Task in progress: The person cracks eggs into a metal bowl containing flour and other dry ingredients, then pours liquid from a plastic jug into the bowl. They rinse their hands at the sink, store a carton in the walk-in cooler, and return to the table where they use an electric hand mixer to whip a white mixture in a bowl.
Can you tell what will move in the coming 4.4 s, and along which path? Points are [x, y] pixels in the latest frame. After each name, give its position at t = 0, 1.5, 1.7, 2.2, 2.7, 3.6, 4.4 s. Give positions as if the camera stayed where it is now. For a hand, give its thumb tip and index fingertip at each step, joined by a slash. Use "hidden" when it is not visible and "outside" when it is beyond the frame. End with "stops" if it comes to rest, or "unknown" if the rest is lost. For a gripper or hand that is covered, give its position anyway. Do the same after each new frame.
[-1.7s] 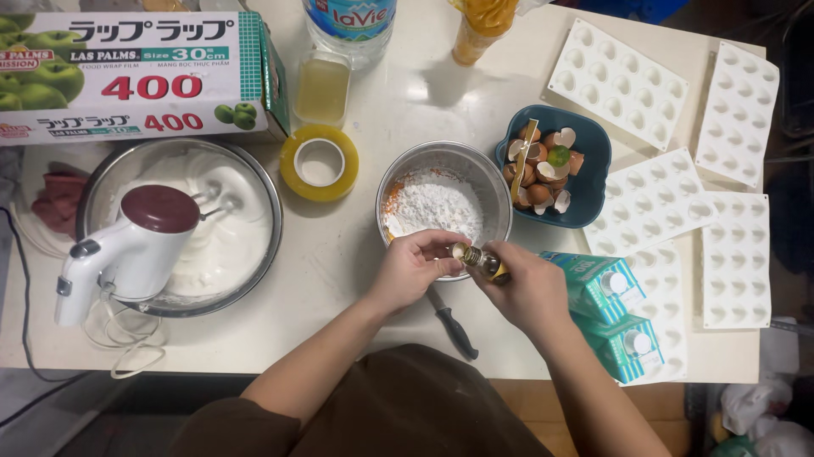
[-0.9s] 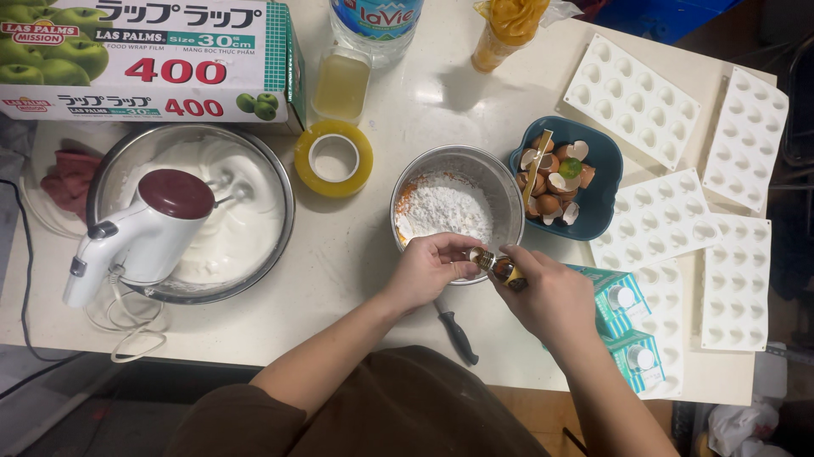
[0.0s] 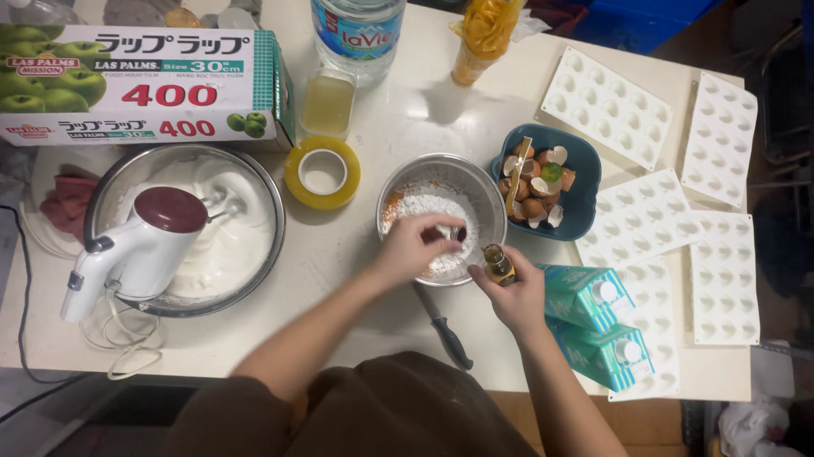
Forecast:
small brown glass bottle: [499, 264] [484, 256] [485, 256] [487, 254] [485, 255] [515, 284] [601, 431]
small bottle cap: [454, 232] [457, 244] [458, 244] [460, 242] [459, 242] hidden [643, 432]
left hand: [457, 248]/[463, 226] [453, 253]/[458, 234] [456, 253]/[460, 235] [459, 252]/[463, 235] [458, 251]/[462, 234] [430, 195]/[460, 201] [621, 430]/[654, 426]
right hand: [471, 269]/[486, 251] [472, 267]/[484, 239] [475, 267]/[486, 239] [476, 267]/[486, 238] [475, 267]/[487, 238] [488, 291]/[498, 270] [575, 425]/[590, 415]

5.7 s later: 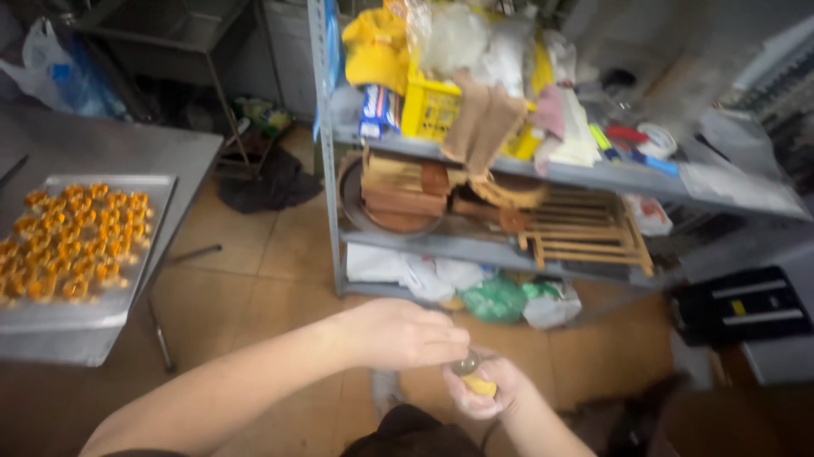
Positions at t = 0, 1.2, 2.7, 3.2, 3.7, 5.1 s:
clear plastic oil jug with blue handle: hidden [397, 26] [339, 42] [190, 158] [151, 216] outside
left hand: [437, 354]/[455, 351] [289, 92]/[296, 91] [358, 42]/[360, 46] [203, 97]/[201, 104] [152, 224]/[143, 243] unknown
right hand: [475, 367]/[448, 355] [326, 133]/[321, 144] [307, 92]/[313, 105] [193, 181]/[182, 189] [187, 240]/[169, 253] outside

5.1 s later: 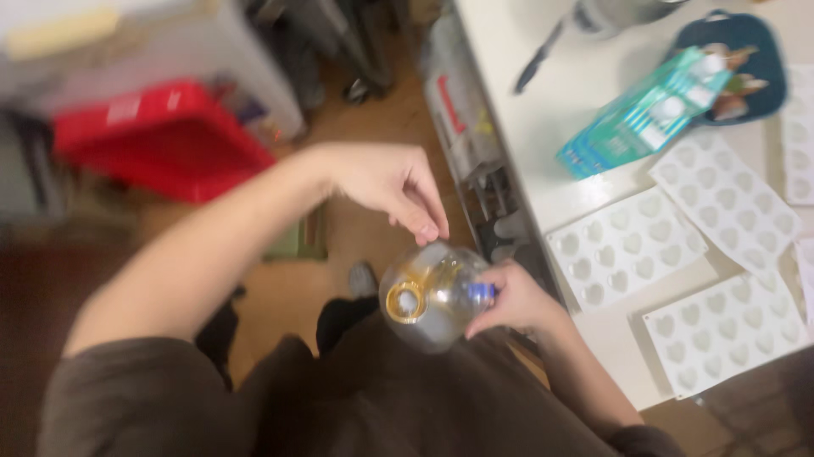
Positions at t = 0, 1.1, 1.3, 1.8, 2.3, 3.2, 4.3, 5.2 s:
clear plastic oil jug with blue handle: [436, 294] [560, 115] [558, 100] [654, 46] outside outside outside outside
left hand: [429, 238]/[444, 239] [534, 105]/[568, 88] [535, 103]/[566, 89] [515, 81]/[541, 67] [518, 20]/[532, 12] [507, 13]/[518, 9] [503, 4]/[512, 1] outside
right hand: [472, 334]/[475, 303] [492, 191]/[500, 194] [488, 178]/[497, 183] [569, 146]/[587, 156] [720, 24]/[790, 38] [699, 51]/[761, 60] [752, 20]/[771, 14] outside

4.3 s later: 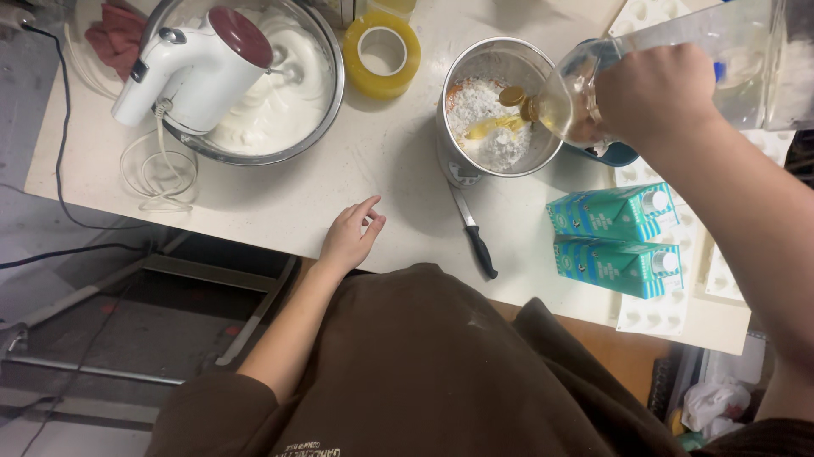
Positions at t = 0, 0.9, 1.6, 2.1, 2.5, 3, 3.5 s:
clear plastic oil jug with blue handle: [687, 74] [684, 34] [714, 27] [685, 11] outside [631, 22] [648, 13]
left hand: [383, 220]/[378, 199] [383, 218]/[378, 197] [559, 141]/[585, 1] [565, 114]/outside [554, 100]/outside [539, 122]/outside [525, 118]/outside
right hand: [610, 111]/[625, 102] [587, 106]/[585, 90] [581, 118]/[586, 110] [589, 100]/[590, 101] [721, 71]/[758, 35] [626, 73]/[636, 28] [609, 94]/[634, 33]

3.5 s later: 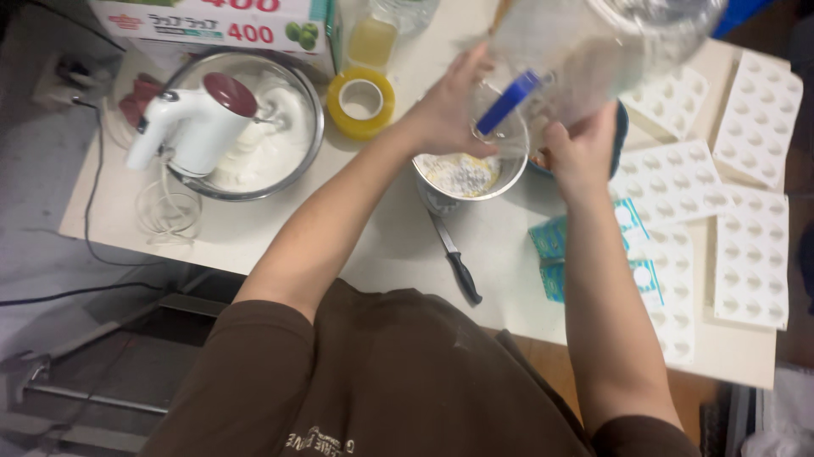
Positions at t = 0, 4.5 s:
left hand: [493, 151]/[485, 35] [276, 325]/[285, 318]

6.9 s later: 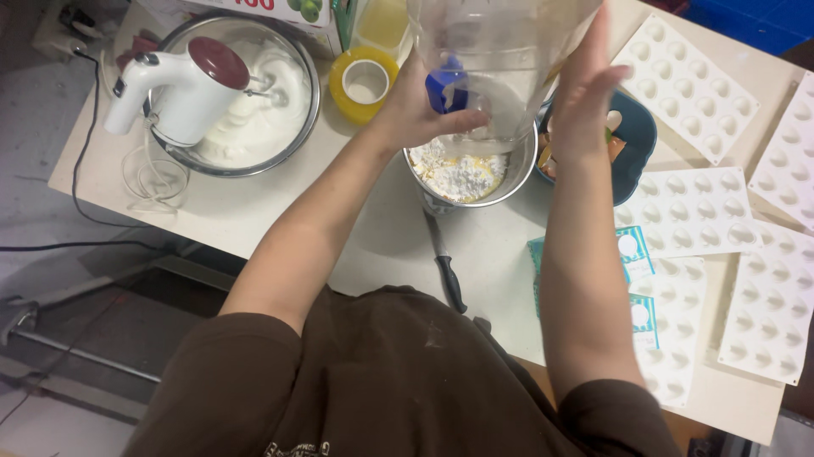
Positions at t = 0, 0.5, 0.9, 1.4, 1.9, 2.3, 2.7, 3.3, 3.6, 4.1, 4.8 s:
clear plastic oil jug with blue handle: [496, 57] [529, 49] [485, 54] [492, 54] [446, 14] [375, 1] [370, 40] [532, 169] outside outside outside
left hand: [489, 125]/[452, 12] [497, 121]/[452, 2] [488, 119]/[454, 15] [485, 114]/[430, 7] [471, 72]/outside [431, 68]/[352, 45] [418, 108]/[365, 62] [540, 277]/[535, 163] outside/[762, 438] outside outside
right hand: [623, 79]/[577, 8] [627, 82]/[591, 19] [606, 77]/[575, 18] [600, 70]/[560, 19] [627, 101]/[616, 52] [525, 145]/[466, 134] [520, 151]/[491, 119] [633, 396]/[664, 329] outside outside outside

